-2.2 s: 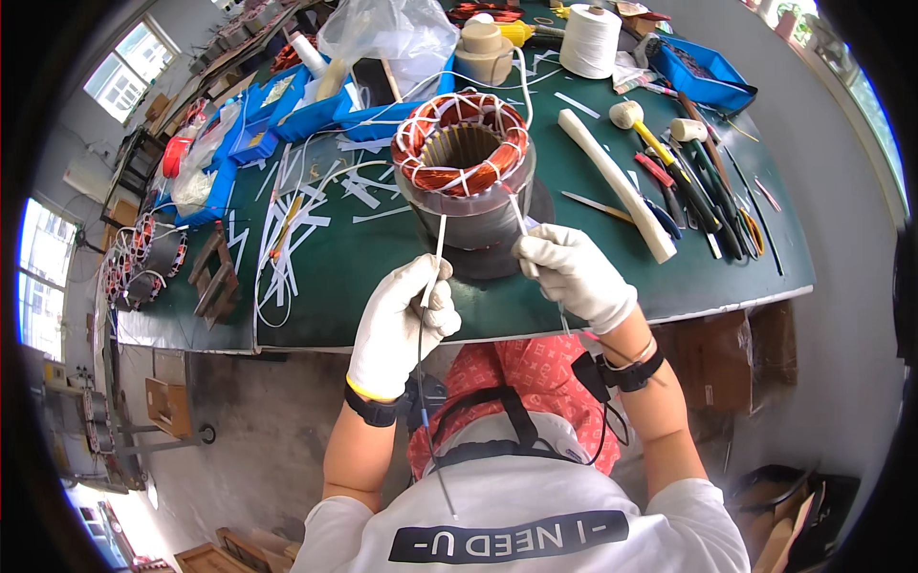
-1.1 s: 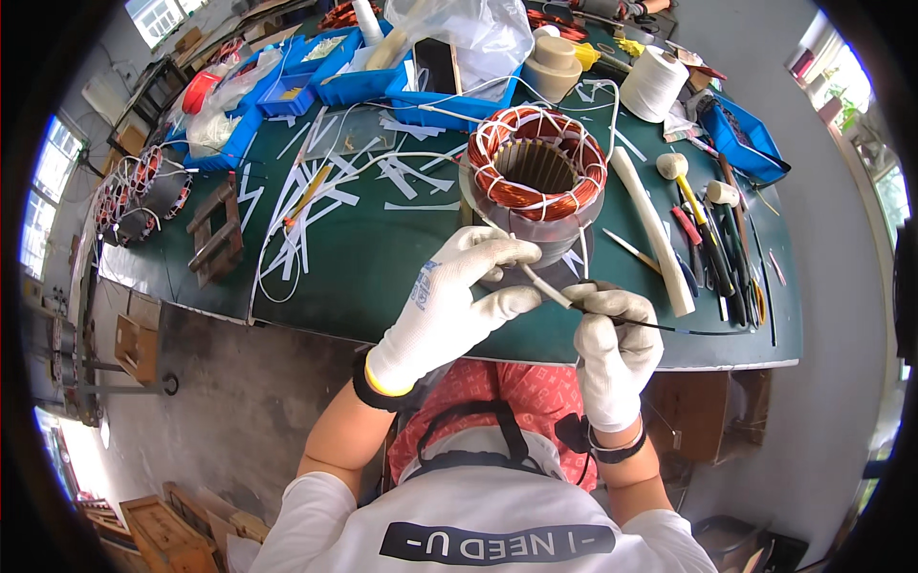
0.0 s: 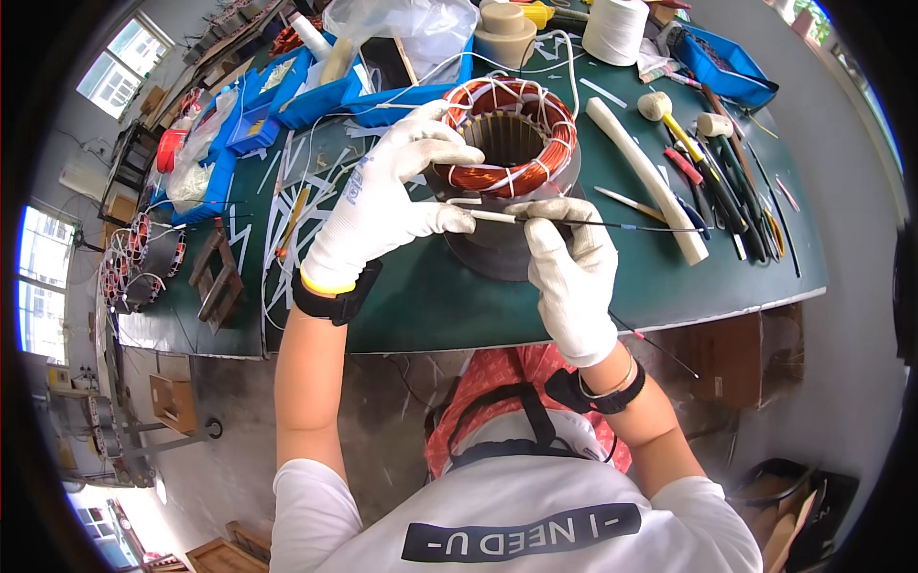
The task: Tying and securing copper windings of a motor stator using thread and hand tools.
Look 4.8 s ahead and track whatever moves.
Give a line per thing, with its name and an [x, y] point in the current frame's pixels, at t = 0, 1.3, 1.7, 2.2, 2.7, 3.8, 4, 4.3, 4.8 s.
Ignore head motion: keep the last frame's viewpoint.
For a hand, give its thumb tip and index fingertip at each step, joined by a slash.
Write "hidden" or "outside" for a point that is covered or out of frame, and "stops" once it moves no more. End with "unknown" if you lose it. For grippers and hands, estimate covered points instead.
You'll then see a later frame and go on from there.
motor stator with copper windings: [505, 160] [518, 168] [513, 168] [518, 169] [517, 168] [508, 182] [507, 182] [509, 181] [512, 176]
black lead wire with white sleeve and blue tag: [516, 219] [549, 206] [546, 197] [538, 190] [513, 201] [516, 197] [517, 201] [518, 198] [522, 209]
left hand: [471, 235]/[477, 162] [500, 226]/[504, 161] [500, 208]/[514, 156] [503, 203]/[513, 162] [492, 203]/[519, 160] [487, 200]/[525, 152] [485, 202]/[531, 144] [495, 210]/[513, 155] [483, 209]/[488, 181]
right hand: [534, 224]/[534, 209] [570, 212]/[561, 205] [566, 201]/[560, 192] [551, 196]/[549, 182] [522, 208]/[520, 203] [528, 197]/[528, 192] [526, 203]/[530, 198] [525, 203]/[530, 202] [536, 217]/[524, 199]

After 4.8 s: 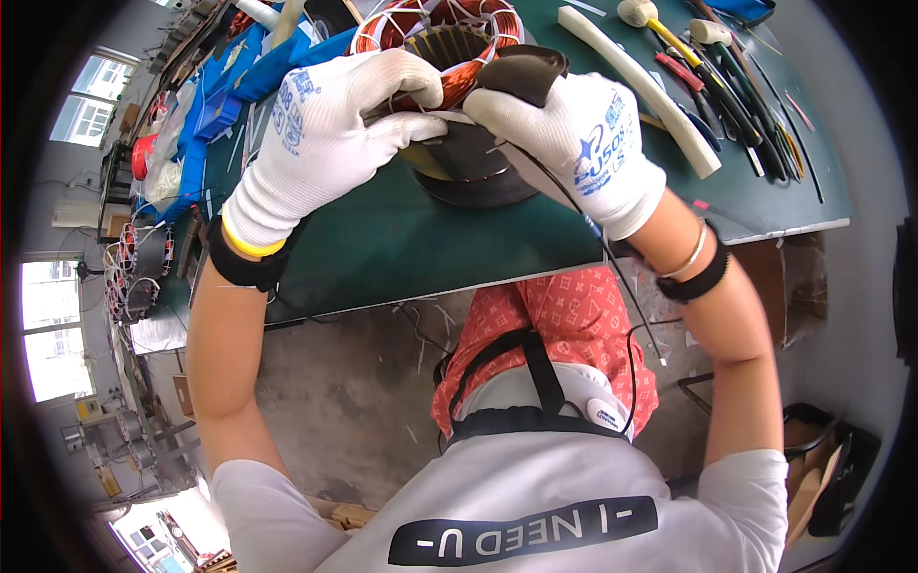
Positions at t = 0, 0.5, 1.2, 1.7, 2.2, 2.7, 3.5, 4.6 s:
black lead wire with white sleeve and blue tag: [470, 119] [482, 103] [484, 104] [474, 114] [466, 99] [475, 96] [470, 97] [483, 99]
left hand: [424, 128]/[421, 93] [438, 122]/[430, 89] [440, 121]/[433, 89] [429, 132]/[440, 126] [450, 110]/[429, 82] [429, 123]/[434, 114] [424, 121]/[422, 112] [436, 124]/[446, 121]
right hand: [492, 127]/[469, 106] [496, 121]/[494, 95] [491, 108]/[496, 96] [496, 117]/[494, 99] [479, 100]/[489, 88] [529, 65]/[520, 70] [494, 112]/[498, 79] [495, 116]/[517, 75]

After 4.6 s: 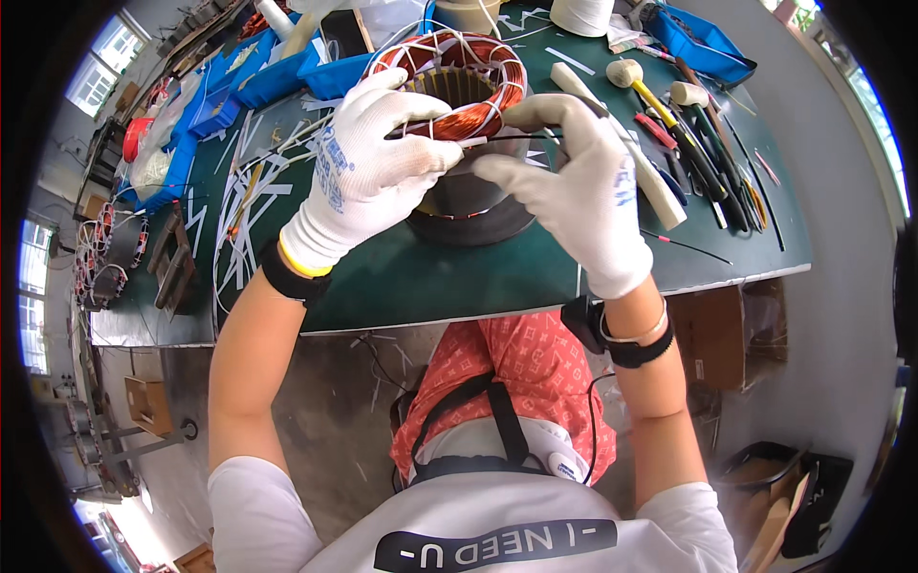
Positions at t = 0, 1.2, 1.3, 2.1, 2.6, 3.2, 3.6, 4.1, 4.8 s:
motor stator with copper windings: [456, 123] [437, 124] [440, 123] [430, 119] [443, 114] [456, 119] [461, 120] [462, 108] [459, 110]
black lead wire with white sleeve and blue tag: [485, 140] [489, 139] [492, 140] [454, 139] [460, 138] [467, 137] [466, 141] [465, 146] [457, 152]
lead wire with long white sleeve and red tag: hidden [310, 162] [306, 169] [454, 257] [533, 180] [548, 180] [552, 92] [553, 108] [549, 129]
left hand: [436, 159]/[449, 156] [301, 169]/[319, 155] [294, 178]/[309, 157] [422, 225]/[425, 204] [465, 162]/[451, 137] [431, 149]/[444, 125] [431, 157]/[434, 107] [434, 156]/[437, 111] [431, 160]/[433, 116]
right hand: [494, 158]/[519, 122] [483, 152]/[478, 107] [485, 152]/[479, 107] [458, 146]/[462, 105] [500, 178]/[502, 109] [548, 193]/[544, 176] [534, 104]/[519, 107] [603, 91]/[574, 87] [638, 98]/[608, 88]

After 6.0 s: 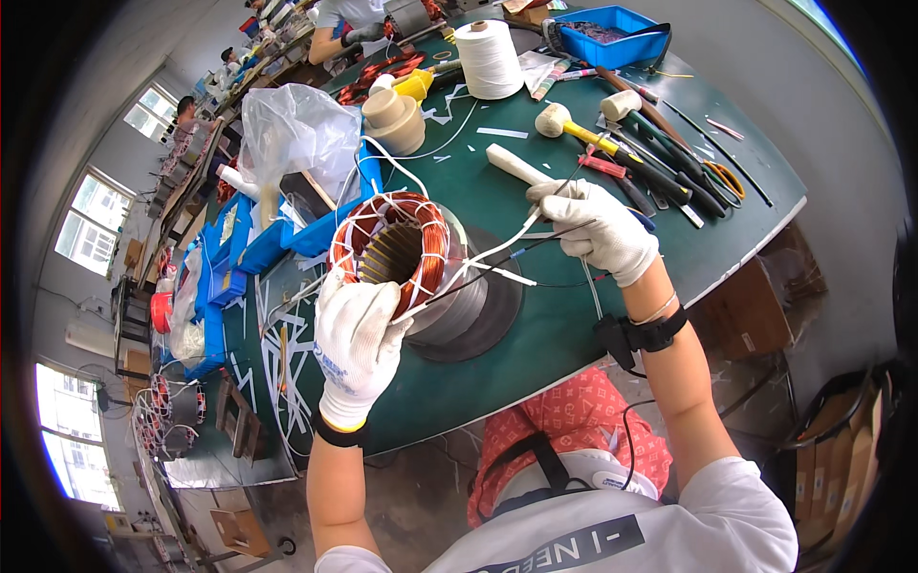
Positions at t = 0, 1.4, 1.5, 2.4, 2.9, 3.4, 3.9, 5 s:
black lead wire with white sleeve and blue tag: [425, 307] [434, 303] [431, 305] [408, 321] [410, 312] [426, 298] [432, 293] [433, 295]
lead wire with long white sleeve and red tag: [514, 238] [468, 227] [493, 222] [464, 241] [479, 229] [479, 234] stops
black lead wire with curved white sleeve: [382, 152] [400, 141] [420, 127] [502, 277] [553, 239] [525, 306] [490, 322] [421, 319]
left hand: [415, 317]/[394, 288] [421, 322]/[406, 288] [420, 319]/[403, 287] [390, 329]/[370, 292] [404, 323]/[379, 289] [414, 309]/[395, 279] [416, 312]/[437, 306] [401, 316]/[387, 314]
right hand: [546, 194]/[532, 201] [369, 116]/[383, 141] [416, 104]/[421, 127] [514, 287]/[503, 270] [600, 228]/[577, 218] [567, 292]/[548, 289] [511, 314]/[511, 305] [436, 310]/[446, 293]

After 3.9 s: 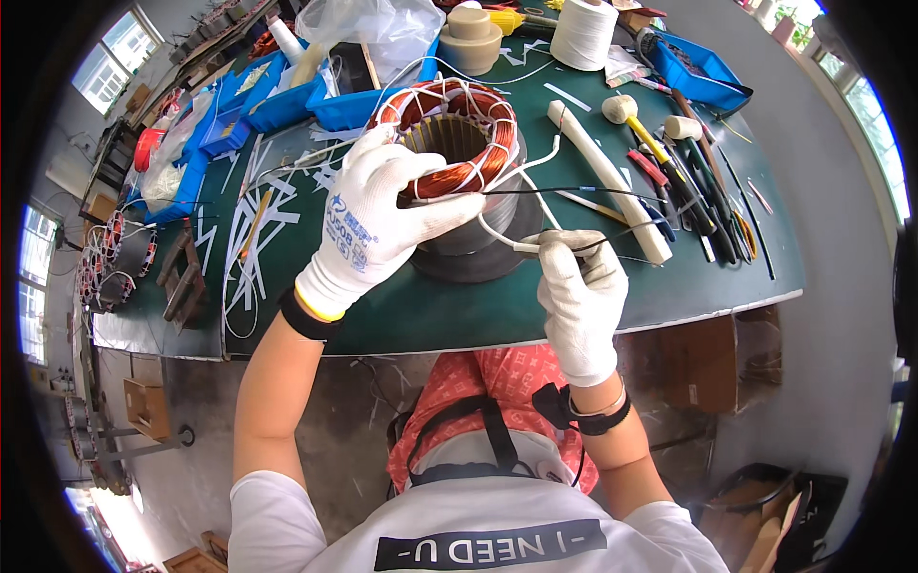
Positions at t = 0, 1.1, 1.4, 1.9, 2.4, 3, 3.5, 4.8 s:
motor stator with copper windings: [456, 165] [451, 166] [444, 168] [458, 169] [463, 160] [449, 165] [458, 167] [424, 161]
black lead wire with curved white sleeve: [522, 246] [453, 213] [443, 209] [462, 204] [464, 194] [461, 202] hidden hidden
left hand: [445, 207]/[476, 206] [427, 205]/[421, 193] [424, 215]/[423, 197] [433, 202]/[432, 185] [430, 197]/[441, 184] [413, 205]/[448, 199] [406, 202]/[437, 183] [389, 209]/[375, 215]
right hand: [548, 246]/[546, 239] [473, 211]/[487, 200] [462, 208]/[483, 196] [502, 234]/[509, 220] [493, 210]/[493, 204] [476, 205]/[478, 180] [476, 196]/[477, 178] [526, 168]/[537, 164]

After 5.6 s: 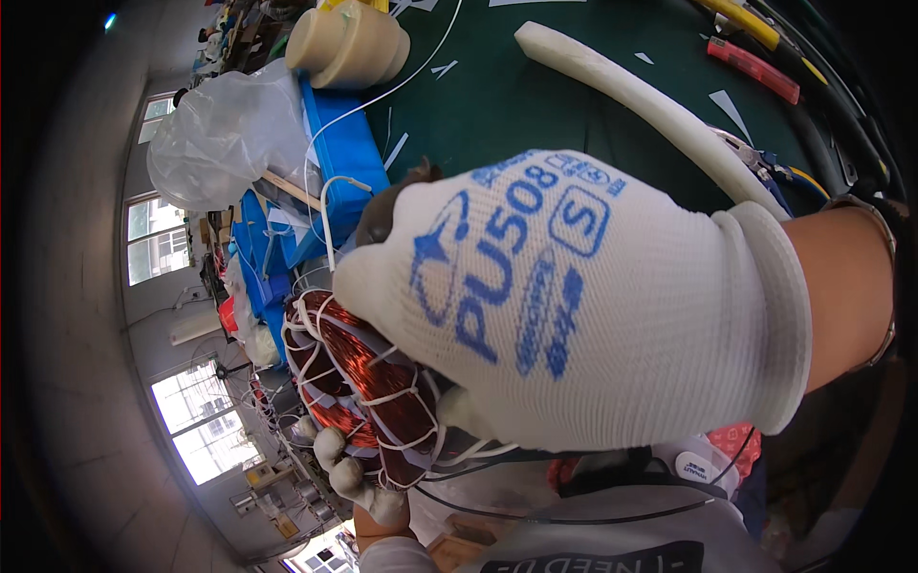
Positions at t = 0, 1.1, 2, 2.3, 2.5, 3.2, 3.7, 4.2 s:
motor stator with copper windings: [370, 390] hidden [370, 353] [379, 363] [385, 357] [410, 357] [396, 380] [384, 399]
black lead wire with white sleeve and blue tag: [423, 490] hidden [437, 478] hidden hidden hidden [424, 499] [407, 507]
right hand: [467, 338]/[442, 262] [469, 392]/[432, 346] [530, 354]/[555, 333] [538, 400]/[574, 377] [514, 370]/[526, 346] [430, 330]/[318, 291] [436, 229]/[365, 199] [480, 214]/[435, 190]

